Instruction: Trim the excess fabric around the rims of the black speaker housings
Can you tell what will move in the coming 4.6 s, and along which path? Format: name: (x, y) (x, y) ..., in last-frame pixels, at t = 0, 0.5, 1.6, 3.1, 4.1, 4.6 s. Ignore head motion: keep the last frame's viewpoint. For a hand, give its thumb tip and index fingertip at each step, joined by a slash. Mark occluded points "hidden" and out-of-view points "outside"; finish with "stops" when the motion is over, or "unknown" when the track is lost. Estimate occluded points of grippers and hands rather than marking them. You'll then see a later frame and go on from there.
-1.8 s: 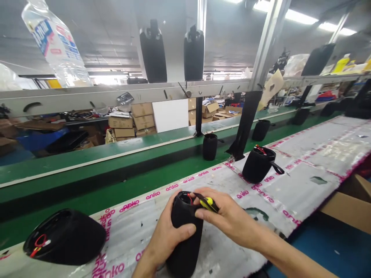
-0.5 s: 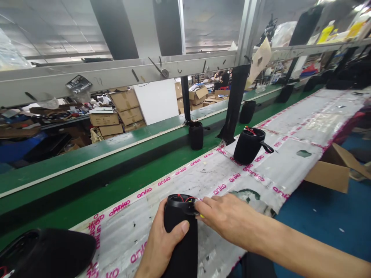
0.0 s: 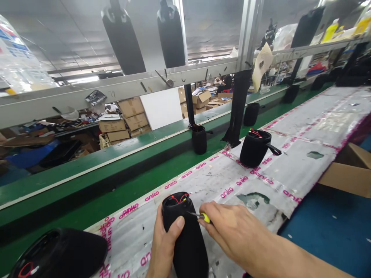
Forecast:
yellow and black utility knife: (205, 218) (199, 223) (196, 220) (198, 219) stops
black fabric-covered speaker housing: (185, 236) (184, 236) (181, 232) (182, 240) (183, 243) (184, 243)
left hand: (181, 212)/(175, 199) (184, 215)/(169, 203) (173, 207)/(161, 199) (170, 209)/(166, 198) (177, 211)/(172, 201) (178, 212)/(172, 201)
right hand: (206, 219)/(206, 222) (209, 226)/(202, 230) (194, 222)/(193, 221) (201, 218)/(198, 220) (212, 216)/(203, 218) (211, 219)/(203, 219)

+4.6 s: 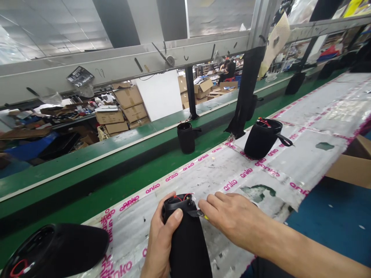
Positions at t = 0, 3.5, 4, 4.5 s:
yellow and black utility knife: (203, 215) (209, 178) (162, 138) (205, 175)
black fabric-covered speaker housing: (186, 238) hidden hidden (101, 227)
black fabric-covered speaker housing: (186, 137) (186, 137) (167, 134) (172, 219)
right hand: (215, 212)/(206, 214) (209, 181)/(210, 180) (164, 142)/(165, 137) (195, 199)/(193, 192)

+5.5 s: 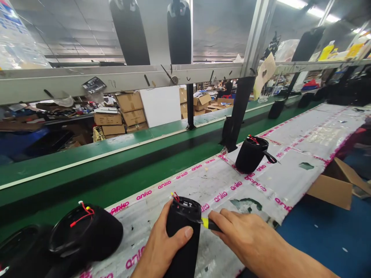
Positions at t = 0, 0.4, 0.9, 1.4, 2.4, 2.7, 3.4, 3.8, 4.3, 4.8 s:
yellow and black utility knife: (208, 223) (209, 221) (217, 213) (209, 221) (210, 219) (212, 211) (207, 223) (206, 224) (211, 215) (196, 225)
black fabric-covered speaker housing: (183, 236) (187, 235) (176, 229) (185, 236) (188, 235) (183, 235) (185, 241) (184, 241) (183, 237) (179, 236)
left hand: (189, 225)/(175, 198) (196, 228)/(177, 198) (182, 211)/(165, 195) (195, 224)/(179, 199) (198, 224)/(180, 199) (189, 215)/(176, 196) (195, 225)/(176, 197) (195, 224)/(176, 196) (185, 215)/(172, 197) (179, 215)/(160, 193)
right hand: (217, 228)/(211, 224) (217, 227)/(218, 224) (220, 217)/(209, 206) (209, 225)/(207, 221) (209, 223)/(210, 220) (209, 215)/(206, 213) (212, 226)/(211, 225) (215, 226)/(213, 227) (206, 221)/(205, 217) (201, 235)/(201, 235)

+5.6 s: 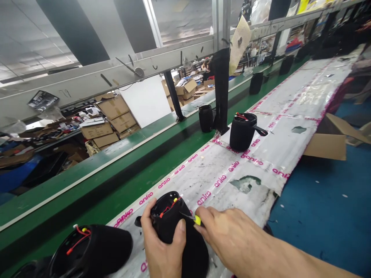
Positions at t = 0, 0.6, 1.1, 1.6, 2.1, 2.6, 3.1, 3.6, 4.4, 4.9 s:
yellow and black utility knife: (197, 220) (190, 216) (195, 223) (209, 231) (189, 215) (192, 209) (203, 195) (216, 196) (207, 206) (211, 209)
black fabric-covered speaker housing: (179, 234) (178, 232) (176, 233) (174, 238) (176, 236) (175, 239) (181, 237) (188, 235) (189, 231) (191, 228)
left hand: (179, 214)/(155, 200) (177, 211)/(153, 200) (177, 212)/(153, 199) (171, 213)/(153, 197) (165, 212)/(153, 195) (169, 215)/(157, 196) (187, 216)/(149, 193) (185, 220)/(159, 198) (194, 220)/(179, 195) (198, 224)/(180, 194)
right hand: (203, 225)/(202, 225) (205, 225)/(197, 222) (202, 224)/(197, 218) (210, 238)/(203, 226) (198, 217)/(189, 213) (215, 204)/(195, 205) (195, 205)/(189, 192) (202, 203)/(203, 197) (211, 208)/(206, 206) (234, 211)/(215, 208)

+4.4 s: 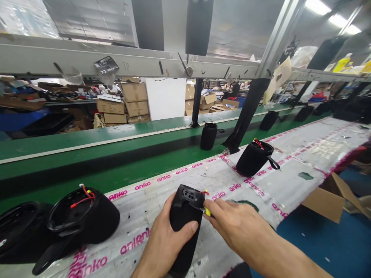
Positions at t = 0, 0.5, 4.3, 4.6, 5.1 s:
black fabric-covered speaker housing: (185, 228) (187, 227) (123, 189) stops
black fabric-covered speaker housing: (254, 158) (254, 158) (173, 216) (175, 222) (176, 227)
left hand: (192, 219)/(181, 191) (193, 224)/(183, 191) (180, 206)/(176, 193) (183, 208)/(176, 192) (185, 214)/(180, 192)
right hand: (210, 214)/(206, 210) (231, 225)/(213, 215) (212, 213)/(205, 208) (202, 214)/(200, 212) (202, 212)/(202, 213)

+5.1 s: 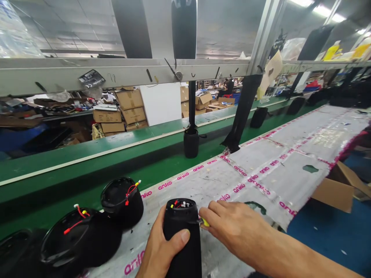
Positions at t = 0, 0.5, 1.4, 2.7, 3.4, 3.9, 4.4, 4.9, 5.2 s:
yellow and black utility knife: (205, 222) (206, 225) (204, 223) (203, 227) (205, 227) (206, 231) (213, 219) (220, 207) (220, 205)
black fabric-covered speaker housing: (183, 238) (183, 238) (184, 238) (183, 237) (184, 237) (186, 234) (190, 227) (196, 220) (192, 226)
left hand: (188, 228)/(182, 202) (190, 230)/(181, 202) (190, 225)/(181, 204) (191, 233)/(169, 202) stops
right hand: (207, 222)/(207, 224) (210, 225)/(206, 222) (210, 223)/(208, 221) (212, 228)/(206, 234) (220, 228)/(210, 237) (216, 231)/(210, 235) unknown

